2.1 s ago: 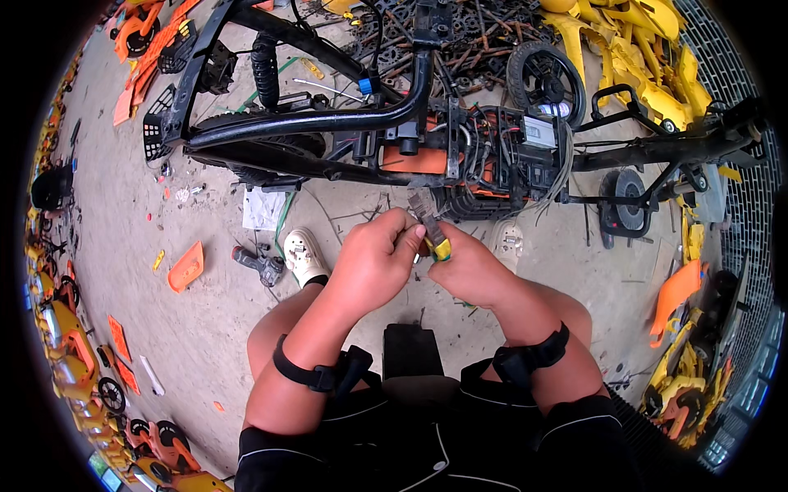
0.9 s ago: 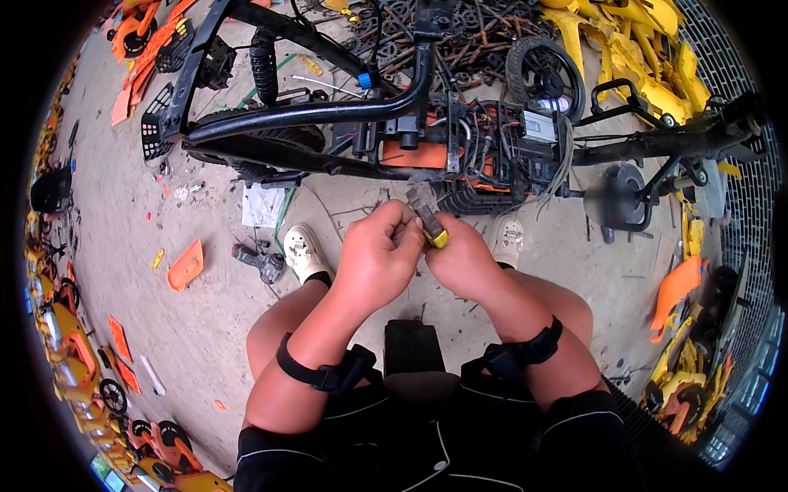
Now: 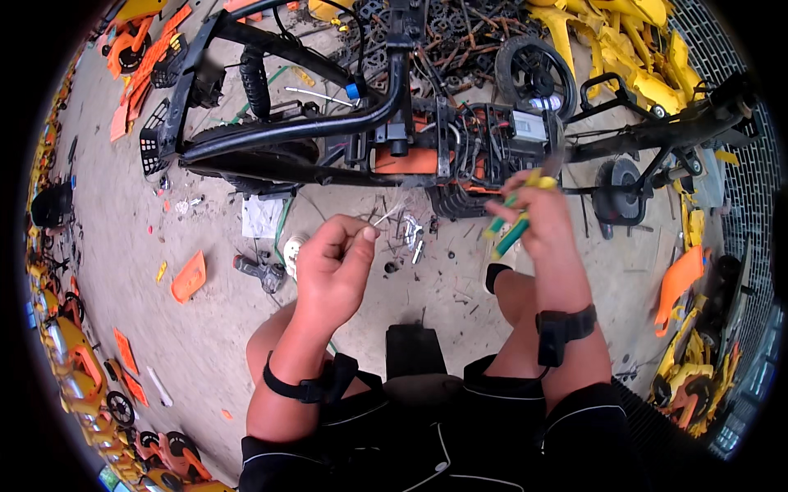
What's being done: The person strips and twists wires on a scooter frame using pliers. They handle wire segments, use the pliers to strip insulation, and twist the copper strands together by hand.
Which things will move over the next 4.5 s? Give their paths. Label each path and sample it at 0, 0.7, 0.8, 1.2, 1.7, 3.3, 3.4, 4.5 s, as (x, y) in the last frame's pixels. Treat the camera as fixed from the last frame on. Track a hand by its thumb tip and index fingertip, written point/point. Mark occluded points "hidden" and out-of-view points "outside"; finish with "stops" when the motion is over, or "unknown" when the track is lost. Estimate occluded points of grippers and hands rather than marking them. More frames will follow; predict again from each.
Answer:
pliers with green and yellow handles: (528, 197) (427, 234) (424, 230) (417, 218) (420, 212) (438, 227) (438, 226) (426, 229)
short thin stranded wire: (380, 220) (400, 191) (401, 190) (400, 191) (407, 188) hidden hidden (406, 188)
left hand: (374, 233)/(376, 237) (393, 204)/(390, 214) (394, 202)/(391, 212) (399, 197)/(394, 206) (405, 194)/(400, 199) (416, 226)/(414, 228) (416, 226)/(414, 228) (397, 198)/(400, 203)
right hand: (504, 203)/(504, 185) (425, 258)/(412, 235) (422, 252)/(412, 229) (420, 237)/(411, 219) (419, 229)/(417, 219) (423, 240)/(416, 224) (423, 242)/(416, 226) (422, 249)/(410, 226)

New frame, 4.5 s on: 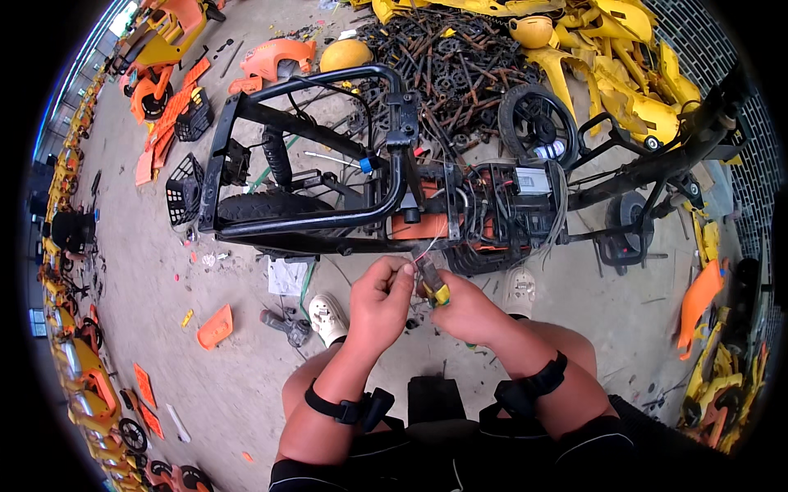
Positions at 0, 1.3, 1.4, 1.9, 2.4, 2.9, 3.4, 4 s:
pliers with green and yellow handles: (438, 292) (451, 286) (448, 289) (444, 291) (448, 289) (505, 260) (466, 283) (440, 286)
short thin stranded wire: (417, 258) (428, 276) (428, 276) (427, 279) (431, 281) (414, 281) (404, 261) (404, 250)
left hand: (410, 268)/(413, 271) (423, 282)/(422, 278) (421, 283)/(421, 279) (423, 285)/(421, 283) (425, 289)/(426, 288) (397, 294)/(402, 291) (396, 274)/(399, 276) (397, 264)/(401, 263)
right hand: (435, 310)/(425, 289) (443, 306)/(442, 284) (440, 309)/(439, 286) (445, 305)/(442, 287) (447, 303)/(442, 294) (494, 267)/(489, 257) (456, 294)/(448, 280) (424, 285)/(420, 279)

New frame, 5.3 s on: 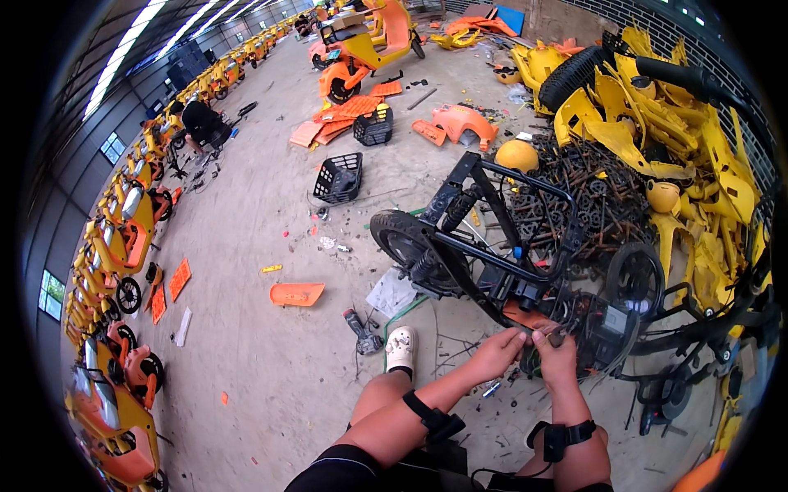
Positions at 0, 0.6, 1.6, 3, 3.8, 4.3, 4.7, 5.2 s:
pliers with green and yellow handles: (552, 343) (546, 348) (557, 362) (540, 355) (542, 343) (561, 345) (568, 356) (553, 356)
short thin stranded wire: (529, 335) (529, 342) (538, 357) (517, 353) (518, 346) (542, 349) (545, 354) (528, 358)
left hand: (524, 336)/(526, 345) (526, 350)/(522, 347) (537, 363)/(527, 357) (514, 358)/(506, 352) (517, 353)/(512, 353) (539, 355)/(533, 348) (539, 357)/(543, 363) (520, 368)/(517, 363)
right hand: (535, 334)/(538, 333) (532, 340)/(535, 341) (543, 355)/(547, 356) (524, 350)/(528, 350) (522, 343)/(527, 345) (548, 340)/(548, 341) (551, 351)/(555, 353) (534, 352)/(539, 354)

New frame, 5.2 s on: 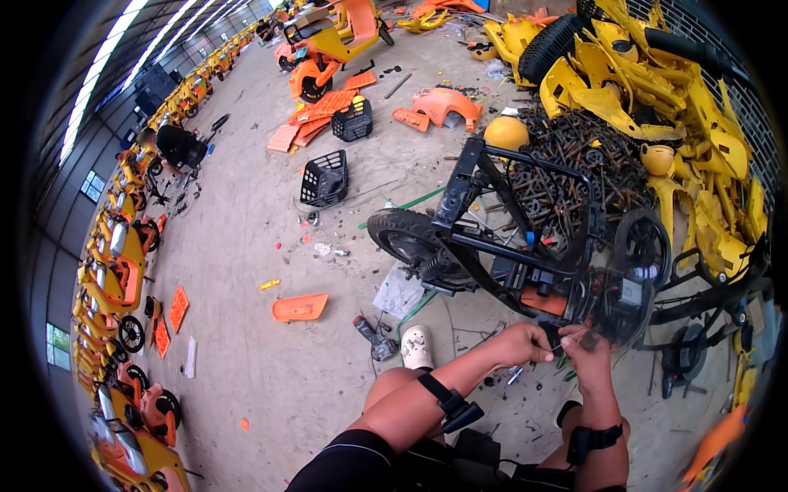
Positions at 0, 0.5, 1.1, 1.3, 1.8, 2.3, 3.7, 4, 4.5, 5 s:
pliers with green and yellow handles: (582, 344) (584, 342) (593, 338) (592, 341) (580, 345) (585, 339) (597, 333) (580, 323) (599, 329) (607, 335)
short thin stranded wire: (557, 349) (559, 344) (569, 341) (565, 342) (549, 344) (553, 341) (561, 333) (545, 323) (561, 331) (573, 339)
left hand: (549, 360)/(545, 355) (554, 356)/(545, 350) (561, 349)/(557, 351) (557, 354)/(552, 350) (541, 357)/(533, 351) (546, 347)/(544, 352) (549, 337)/(548, 333) (536, 333)/(534, 331) (543, 342)/(542, 340) (554, 345)/(545, 342)
right hand: (563, 343)/(568, 345) (567, 339)/(568, 334) (579, 330)/(578, 328) (579, 334)/(580, 333) (563, 337)/(565, 338) (566, 335)/(567, 335) (578, 327)/(579, 328) (561, 316)/(562, 317) (581, 323)/(582, 327) (592, 330)/(592, 334)

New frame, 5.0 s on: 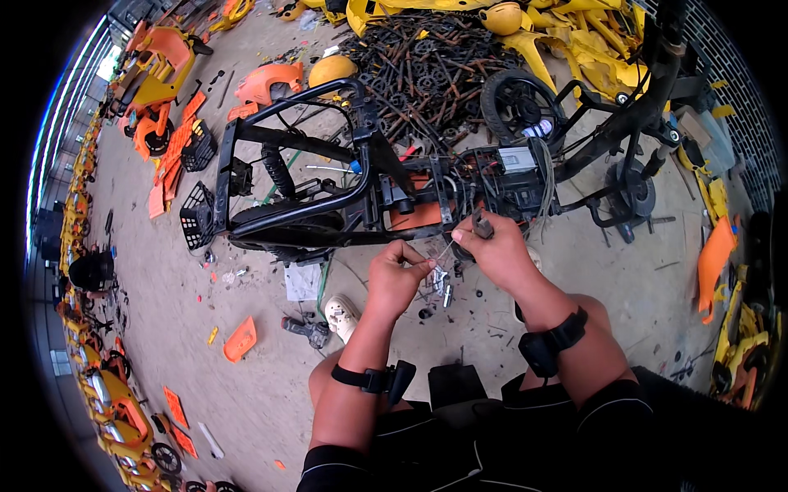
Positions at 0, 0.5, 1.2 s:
pliers with green and yellow handles: (481, 229) (488, 226) (427, 333)
short thin stranded wire: (443, 251) (432, 233) (397, 307)
left hand: (430, 264)/(416, 267) (410, 236)/(396, 233) (377, 235)/(389, 234)
right hand: (456, 233)/(462, 236) (458, 224)/(461, 223) (409, 327)/(412, 321)

